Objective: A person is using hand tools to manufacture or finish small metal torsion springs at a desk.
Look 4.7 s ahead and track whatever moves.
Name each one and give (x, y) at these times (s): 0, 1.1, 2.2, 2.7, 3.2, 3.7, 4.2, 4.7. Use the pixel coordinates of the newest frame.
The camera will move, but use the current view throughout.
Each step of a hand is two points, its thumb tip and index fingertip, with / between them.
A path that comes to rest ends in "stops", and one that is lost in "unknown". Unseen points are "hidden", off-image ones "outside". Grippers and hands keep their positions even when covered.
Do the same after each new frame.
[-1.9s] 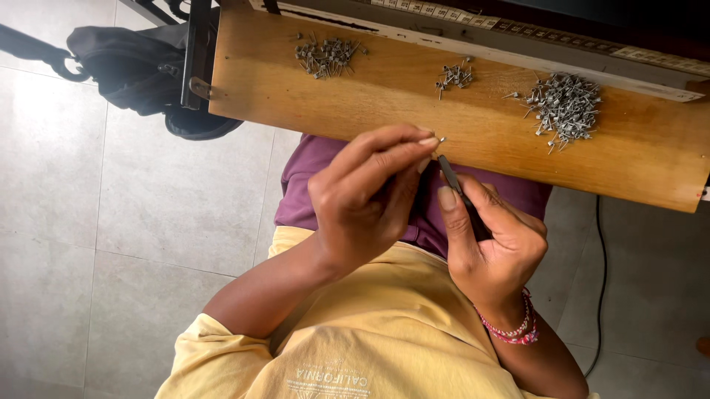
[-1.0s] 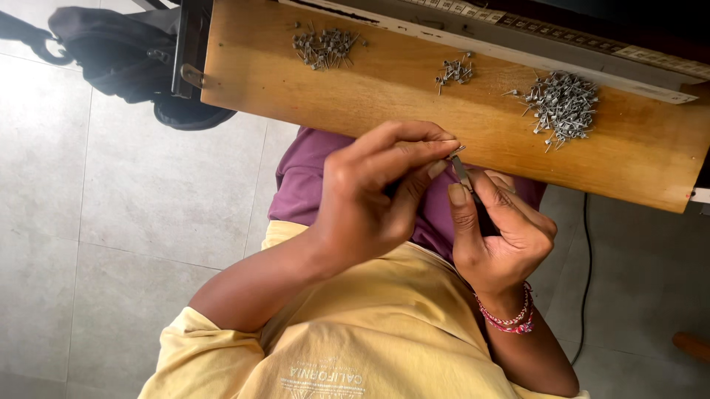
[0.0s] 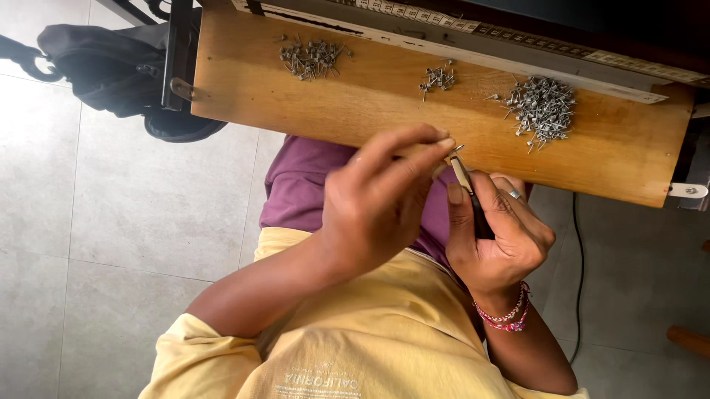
black-handled flat-nose pliers: (470, 191) (535, 178) (517, 191) (463, 195) (460, 191) (459, 189) (464, 198) (460, 198)
thin black mandrel tool: (447, 156) (454, 177) (422, 186) (421, 162) (421, 161) (419, 161) (448, 160) (444, 156)
small metal torsion spring: (454, 152) (480, 160) (461, 174) (441, 155) (445, 156) (442, 153) hidden hidden
left hand: (431, 170)/(450, 150) (445, 181)/(451, 141) (450, 182)/(447, 175) (429, 170)/(438, 155) (430, 159)/(441, 152) (421, 161)/(415, 168) (417, 179)/(445, 157) (410, 176)/(439, 152)
right hand: (457, 185)/(463, 173) (488, 170)/(517, 168) (474, 176)/(502, 173) (457, 198)/(458, 187) (455, 194)/(459, 184) (453, 194)/(451, 182) (460, 198)/(461, 189) (455, 197)/(456, 186)

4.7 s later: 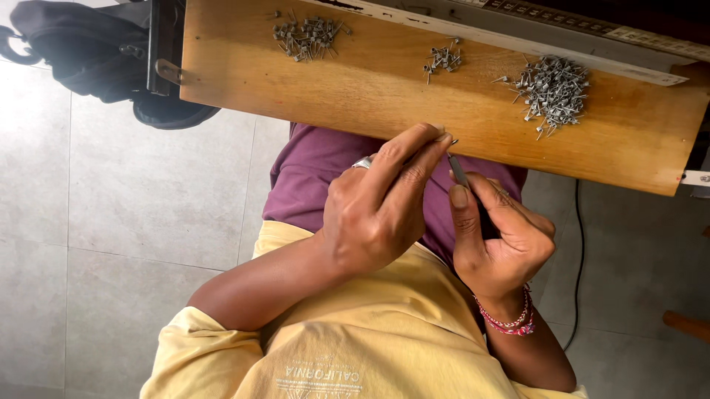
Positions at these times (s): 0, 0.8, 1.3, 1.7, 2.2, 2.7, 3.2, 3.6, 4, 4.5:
thin black mandrel tool: (450, 144) (459, 150) (446, 157) (443, 161) (425, 163) (425, 166) (433, 151) (433, 153) (439, 153) (441, 154)
small metal torsion spring: hidden (461, 150) (461, 151) (457, 156) (448, 157) (450, 156) (446, 148) (445, 149) (449, 152) (451, 153)
left hand: (414, 166)/(446, 140) (428, 168)/(450, 142) (446, 161)/(455, 148) (443, 165)/(451, 155) (430, 165)/(435, 159) (424, 162)/(439, 157) (424, 156)/(438, 142) (429, 160)/(441, 145) (433, 146)/(438, 152) (442, 154)/(443, 152)

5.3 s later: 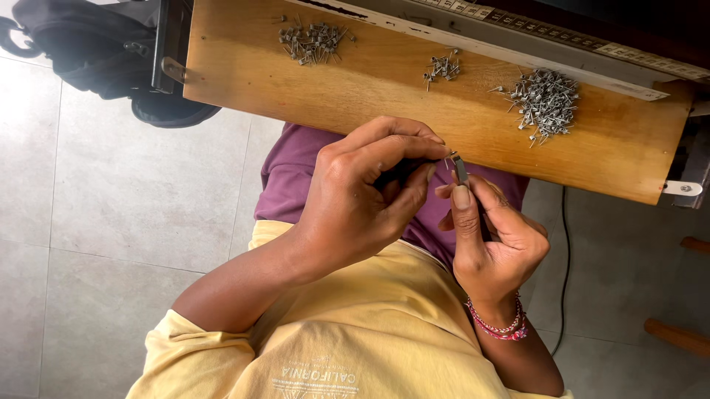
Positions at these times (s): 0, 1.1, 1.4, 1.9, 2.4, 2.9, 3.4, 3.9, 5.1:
black-handled flat-nose pliers: (464, 186) (460, 191) (454, 189) (453, 207) (456, 201) (460, 188) (471, 188) (468, 199) (445, 241)
thin black mandrel tool: (413, 165) (411, 164) (409, 161) (418, 161) (416, 163) (417, 155) (419, 155) (409, 145) (429, 93)
small metal torsion spring: (449, 158) (444, 163) (445, 157) (451, 162) (451, 164) (449, 152) (450, 154) (437, 138) (443, 78)
left hand: (426, 162)/(443, 152) (420, 167)/(439, 160) (425, 160)/(439, 155) (431, 165)/(443, 159) (430, 164)/(444, 161) (433, 154)/(443, 151) (433, 157)/(443, 153) (419, 145)/(429, 140) (426, 108)/(422, 95)
right hand: (462, 188)/(450, 186) (459, 196)/(449, 185) (455, 197)/(437, 195) (467, 208)/(454, 255) (470, 201)/(463, 230) (459, 195)/(456, 185) (471, 194)/(462, 177) (468, 200)/(467, 184) outside/(660, 120)

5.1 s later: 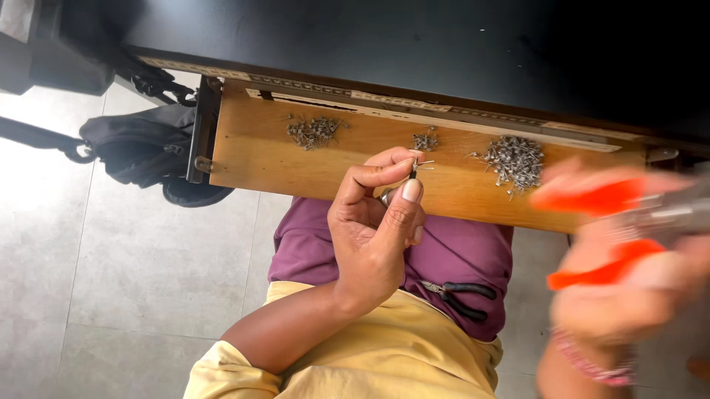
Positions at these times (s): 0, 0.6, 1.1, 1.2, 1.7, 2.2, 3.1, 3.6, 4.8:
black-handled flat-nose pliers: (449, 292) (449, 292) (449, 292) (449, 292) (449, 292) (449, 292) (449, 292) (471, 282) (452, 259)
orange-handled wire cutters: (632, 222) (478, 251) (484, 263) (486, 265) (486, 260) (487, 264) (641, 96) stops
thin black mandrel tool: (412, 177) (444, 198) (450, 207) (451, 207) (453, 209) (456, 213) (389, 219) (398, 226) (408, 234)
small metal torsion spring: (420, 165) (453, 186) (461, 194) (461, 194) (462, 198) (466, 202) (425, 218) (424, 223) (439, 233)
left hand: (410, 188)/(406, 179) (441, 213)/(437, 203) (447, 220)/(442, 212) (447, 222)/(444, 213) (448, 224)/(446, 214) (450, 227)/(448, 218) (407, 224)/(419, 219) (403, 225)/(418, 220) (421, 235)/(431, 232)
right hand: (651, 250)/(602, 182) (467, 258)/(451, 277) (470, 268)/(448, 274) (471, 271)/(449, 278) (471, 269)/(457, 281) (470, 273)/(452, 283) (496, 227)/(485, 235) (467, 290)/(464, 272) (463, 268)/(428, 248)

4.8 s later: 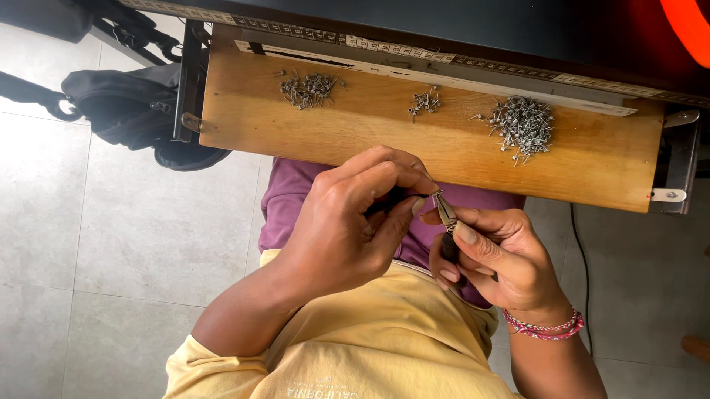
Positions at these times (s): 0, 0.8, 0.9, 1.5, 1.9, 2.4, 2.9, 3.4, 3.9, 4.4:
black-handled flat-nose pliers: (450, 224) (453, 213) (453, 213) (455, 212) (448, 226) (452, 222) (429, 113) (439, 114) (378, 125) (457, 144)
thin black mandrel tool: (404, 195) (410, 185) (410, 185) (408, 188) (399, 188) (392, 187) (330, 137) (323, 149) (315, 164) (373, 180)
left hand: (417, 195)/(428, 193) (417, 182)/(433, 177) (417, 182)/(434, 177) (414, 183)/(430, 181) (407, 187)/(424, 184) (406, 182)/(419, 180) (312, 154)/(332, 119) (343, 165)/(371, 127) (325, 153)/(333, 142) (394, 172)/(395, 171)
right hand: (461, 234)/(426, 214) (440, 219)/(447, 190) (441, 218)/(446, 190) (445, 218)/(448, 193) (450, 232)/(428, 212) (460, 224)/(455, 239) (423, 116)/(430, 108) (433, 115)/(444, 109) (370, 132)/(377, 119) (419, 162)/(442, 145)

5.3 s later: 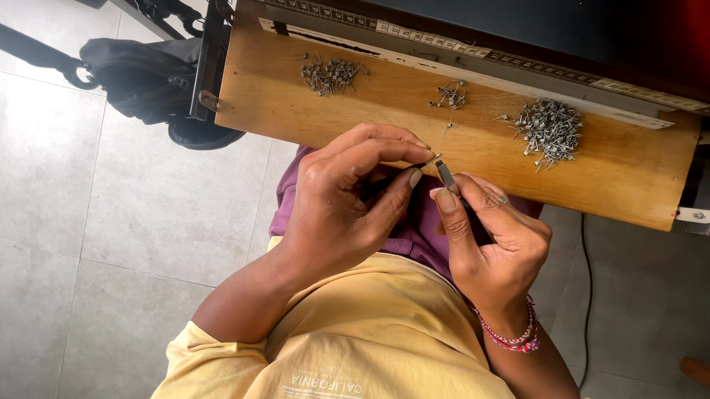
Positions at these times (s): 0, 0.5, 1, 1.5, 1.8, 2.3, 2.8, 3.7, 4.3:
black-handled flat-nose pliers: (454, 191) (455, 195) (456, 194) (481, 189) (501, 148) (478, 122) (393, 129) (485, 181) (450, 198)
thin black mandrel tool: (410, 168) (412, 168) (409, 166) (388, 158) (378, 158) (364, 157) (351, 157) (395, 196) (407, 173)
small metal torsion spring: hidden hidden hidden hidden hidden hidden hidden (436, 188) (435, 171)
left hand: (415, 167)/(425, 159) (415, 168)/(427, 157) (411, 166)/(420, 159) (399, 154)/(411, 146) (351, 153)/(385, 117) (339, 154)/(372, 128) (347, 159)/(365, 142) (424, 188)/(420, 182) (413, 171)/(429, 157)
right hand: (443, 193)/(448, 179) (444, 200)/(453, 182) (443, 200)/(450, 176) (470, 186)/(485, 169) (487, 143)/(503, 138) (465, 120)/(478, 117) (394, 124)/(397, 122) (438, 192)/(466, 174) (439, 202)/(441, 185)

